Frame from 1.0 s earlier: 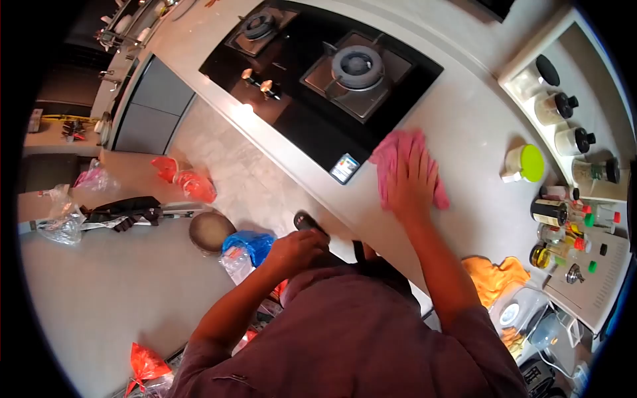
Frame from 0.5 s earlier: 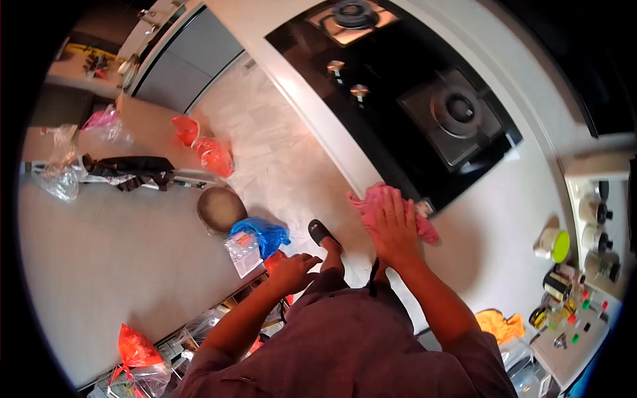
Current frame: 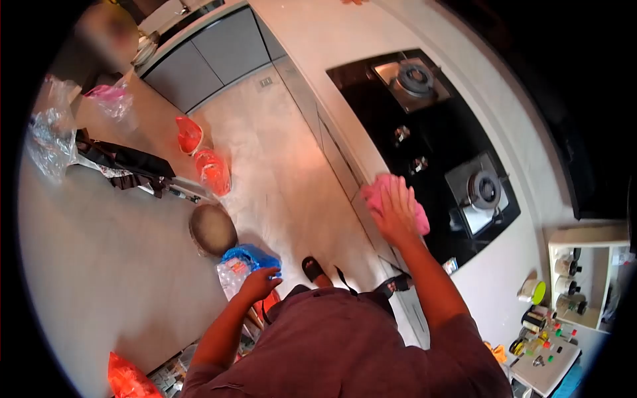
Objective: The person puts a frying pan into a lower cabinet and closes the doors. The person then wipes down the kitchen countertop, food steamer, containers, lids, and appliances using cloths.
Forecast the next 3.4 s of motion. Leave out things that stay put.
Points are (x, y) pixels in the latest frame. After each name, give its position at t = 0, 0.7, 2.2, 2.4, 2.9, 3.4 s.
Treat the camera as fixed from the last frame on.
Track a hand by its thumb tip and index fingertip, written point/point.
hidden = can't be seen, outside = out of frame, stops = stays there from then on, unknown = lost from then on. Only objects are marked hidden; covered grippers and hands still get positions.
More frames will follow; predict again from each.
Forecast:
pink cloth: (394, 203) (321, 77) (295, 38) (285, 28) (265, 7) outside
left hand: (281, 282)/(279, 273) (268, 159)/(269, 152) (228, 101)/(230, 101) (220, 99)/(220, 101) (198, 82)/(199, 85) (206, 29)/(207, 29)
right hand: (376, 211)/(386, 185) (307, 85)/(312, 68) (278, 48)/(288, 33) (269, 38)/(278, 22) (251, 15)/(263, 3) (244, 5)/outside

